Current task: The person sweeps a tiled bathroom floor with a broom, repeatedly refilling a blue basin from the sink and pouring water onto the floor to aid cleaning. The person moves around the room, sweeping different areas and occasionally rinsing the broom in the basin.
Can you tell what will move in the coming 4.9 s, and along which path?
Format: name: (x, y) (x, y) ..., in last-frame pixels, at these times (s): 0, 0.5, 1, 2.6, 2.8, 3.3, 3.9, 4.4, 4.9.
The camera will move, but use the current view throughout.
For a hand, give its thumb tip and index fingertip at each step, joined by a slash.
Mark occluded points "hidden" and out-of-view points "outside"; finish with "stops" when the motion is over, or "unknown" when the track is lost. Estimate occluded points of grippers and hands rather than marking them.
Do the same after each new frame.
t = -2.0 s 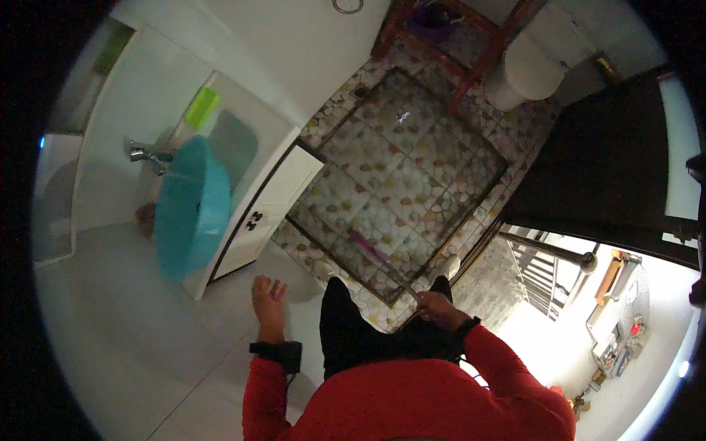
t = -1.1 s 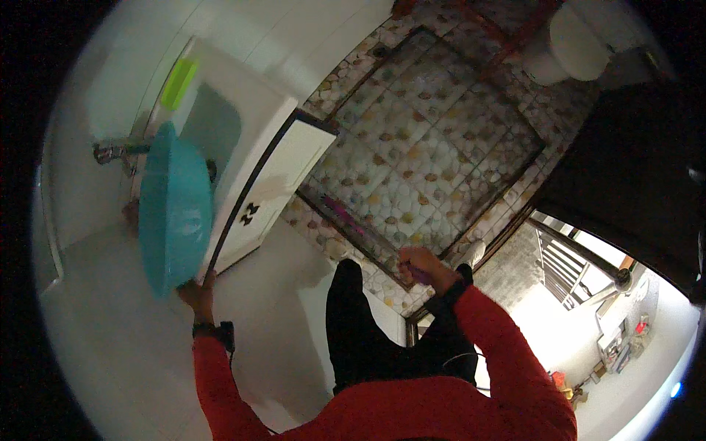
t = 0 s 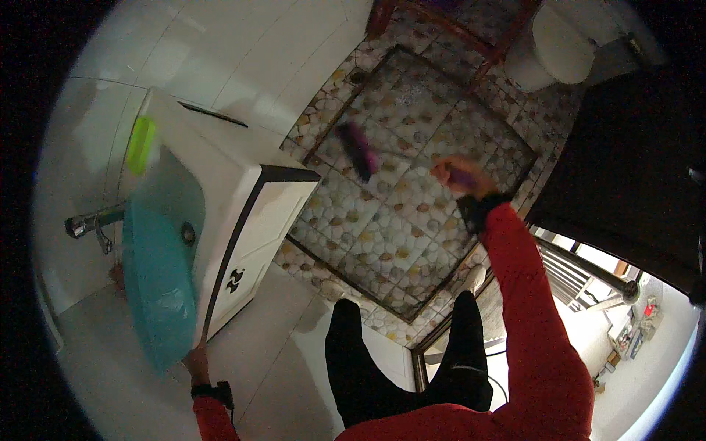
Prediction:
pink broom with metal handle: (397, 163) (422, 173) (419, 192) (349, 260) (340, 249) (401, 315) (481, 243) (492, 242) (525, 184)
left hand: (195, 344)/(188, 338) (202, 347)/(196, 349) (203, 356)/(199, 353) (203, 335)/(198, 333) (203, 336)/(196, 333) (204, 335)/(196, 331) (194, 345)/(193, 334) (194, 335)/(190, 341) (201, 342)/(197, 342)
right hand: (446, 154)/(445, 168) (450, 253)/(449, 233) (440, 285)/(444, 265) (394, 309)/(382, 287) (374, 282)/(361, 258) (461, 367)/(451, 349) (495, 292)/(491, 285) (514, 274)/(512, 282) (501, 206)/(500, 209)

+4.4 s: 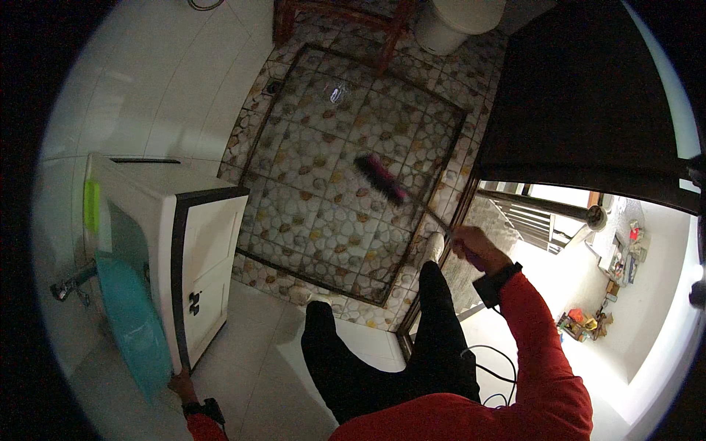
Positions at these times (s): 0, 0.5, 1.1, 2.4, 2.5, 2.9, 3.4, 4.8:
pink broom with metal handle: (420, 205) (441, 140) (316, 95) (268, 144) (292, 168) (348, 250) (368, 286) (317, 261)
left hand: (183, 368)/(182, 375) (190, 372)/(188, 374) (201, 377)/(191, 372) (190, 362)/(177, 358) (193, 359)/(181, 354) (192, 354)/(181, 356) (199, 353)/(172, 360) (206, 368)/(198, 369)
right hand: (453, 231)/(454, 239) (422, 168)/(423, 171) (334, 109)/(336, 120) (304, 161)/(305, 174) (324, 193)/(329, 205) (377, 279)/(381, 285) (390, 308)/(397, 314) (365, 298)/(364, 298)

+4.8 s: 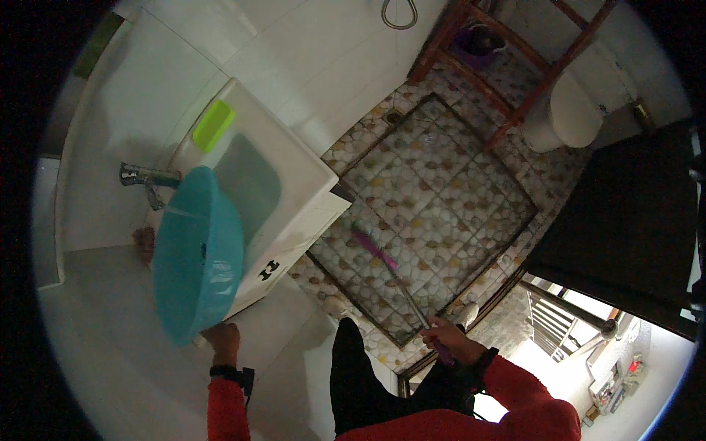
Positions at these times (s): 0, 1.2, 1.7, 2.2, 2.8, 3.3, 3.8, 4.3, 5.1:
pink broom with metal handle: (399, 287) (423, 233) (406, 264) (423, 299) (426, 329) (469, 361) (451, 345) (431, 344) (424, 335)
left hand: (229, 328)/(218, 325) (229, 328)/(223, 327) (233, 315)/(221, 311) (243, 313)/(231, 306) (235, 343)/(236, 336) (179, 228)/(179, 225) (185, 186)/(189, 195) (197, 206)/(202, 207) (186, 323)/(173, 317)
right hand: (425, 330)/(424, 330) (456, 242)/(459, 255) (421, 310)/(421, 310) (427, 328)/(429, 333) (453, 355)/(458, 351) (504, 430)/(501, 423) (469, 409)/(469, 398) (449, 395)/(448, 396) (434, 379)/(435, 384)

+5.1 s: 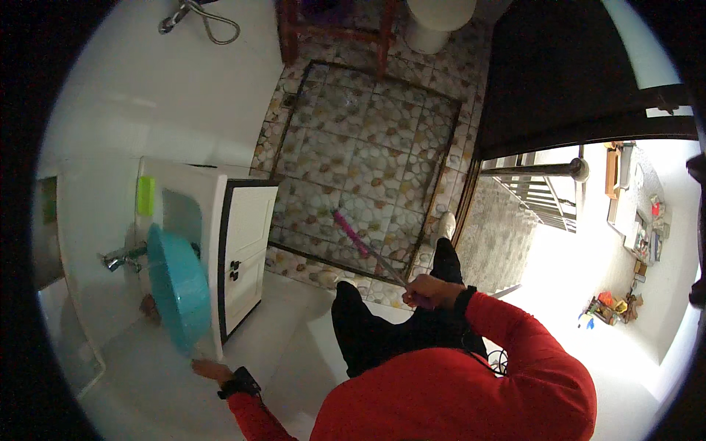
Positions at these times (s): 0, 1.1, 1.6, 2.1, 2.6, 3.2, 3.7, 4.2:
pink broom with metal handle: (377, 258) (436, 226) (453, 188) (435, 242) (438, 182) (404, 268) (448, 144) (412, 243)
left hand: (207, 351)/(196, 352) (221, 324)/(201, 333) (227, 325)/(203, 333) (229, 328)/(206, 335) (236, 325)/(209, 326) (236, 323)/(214, 326) (236, 328)/(212, 331) (239, 330)/(215, 332)
right hand: (410, 294)/(414, 298) (473, 246)/(473, 250) (467, 232)/(466, 228) (472, 271)/(469, 273) (455, 221)/(454, 212) (438, 289)/(443, 293) (464, 170)/(463, 174) (454, 253)/(452, 257)

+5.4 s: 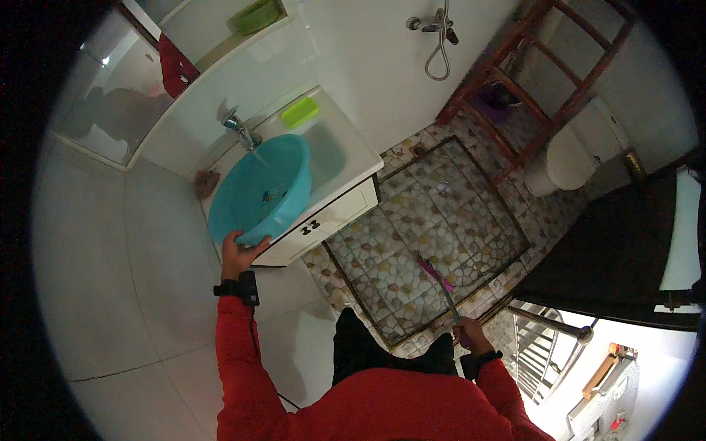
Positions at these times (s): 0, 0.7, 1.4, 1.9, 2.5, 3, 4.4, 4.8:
pink broom with metal handle: (445, 290) (436, 307) (438, 309) (438, 309) (436, 308) (429, 304) (436, 305) (437, 308)
left hand: (245, 230)/(254, 230) (264, 242)/(247, 228) (263, 237)/(249, 224) (264, 239)/(246, 224) (267, 231)/(247, 215) (269, 231)/(248, 219) (242, 224)/(248, 218) (239, 223)/(250, 224)
right hand: (459, 320)/(458, 325) (454, 329)/(451, 338) (437, 334)/(439, 338) (440, 330)/(446, 334) (443, 323)/(448, 324) (445, 314)/(449, 314) (440, 327)/(441, 324) (434, 336)/(435, 332)

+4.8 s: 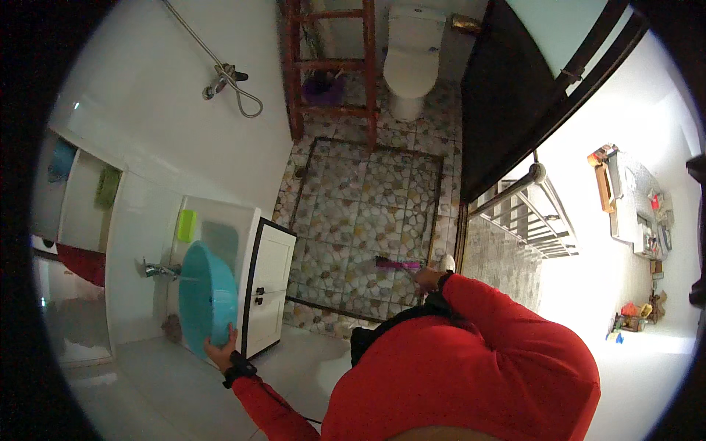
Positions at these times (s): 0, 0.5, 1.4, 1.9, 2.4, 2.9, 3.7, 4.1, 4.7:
left hand: (210, 334)/(219, 329) (208, 335)/(217, 329) (211, 334)/(220, 329) (223, 332)/(220, 330) (203, 331)/(220, 328) (205, 335)/(226, 327) (209, 333)/(219, 336) (230, 331)/(216, 332) (204, 329)/(223, 324)

